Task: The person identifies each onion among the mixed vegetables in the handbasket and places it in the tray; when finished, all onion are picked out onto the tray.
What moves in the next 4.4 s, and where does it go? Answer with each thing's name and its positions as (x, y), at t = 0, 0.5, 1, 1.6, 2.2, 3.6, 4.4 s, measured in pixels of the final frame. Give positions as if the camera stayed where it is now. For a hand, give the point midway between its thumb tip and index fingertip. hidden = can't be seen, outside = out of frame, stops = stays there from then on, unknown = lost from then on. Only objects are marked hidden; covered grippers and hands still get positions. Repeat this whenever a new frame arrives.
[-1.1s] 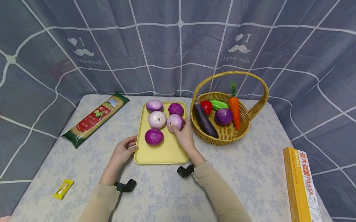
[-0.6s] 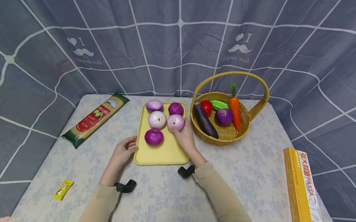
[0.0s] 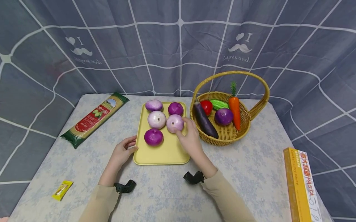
dark purple onion: (224, 117) (224, 117) (224, 117) (224, 117) (223, 116) (225, 114) (201, 124)
right hand: (177, 124) (201, 123) (224, 117) (228, 114) (227, 114) (227, 115) (204, 127)

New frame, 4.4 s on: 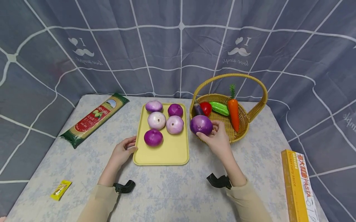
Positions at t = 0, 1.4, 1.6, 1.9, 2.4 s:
dark purple onion: (201, 125) (176, 141) (176, 141) (175, 141) hidden
right hand: (203, 128) (177, 142) stops

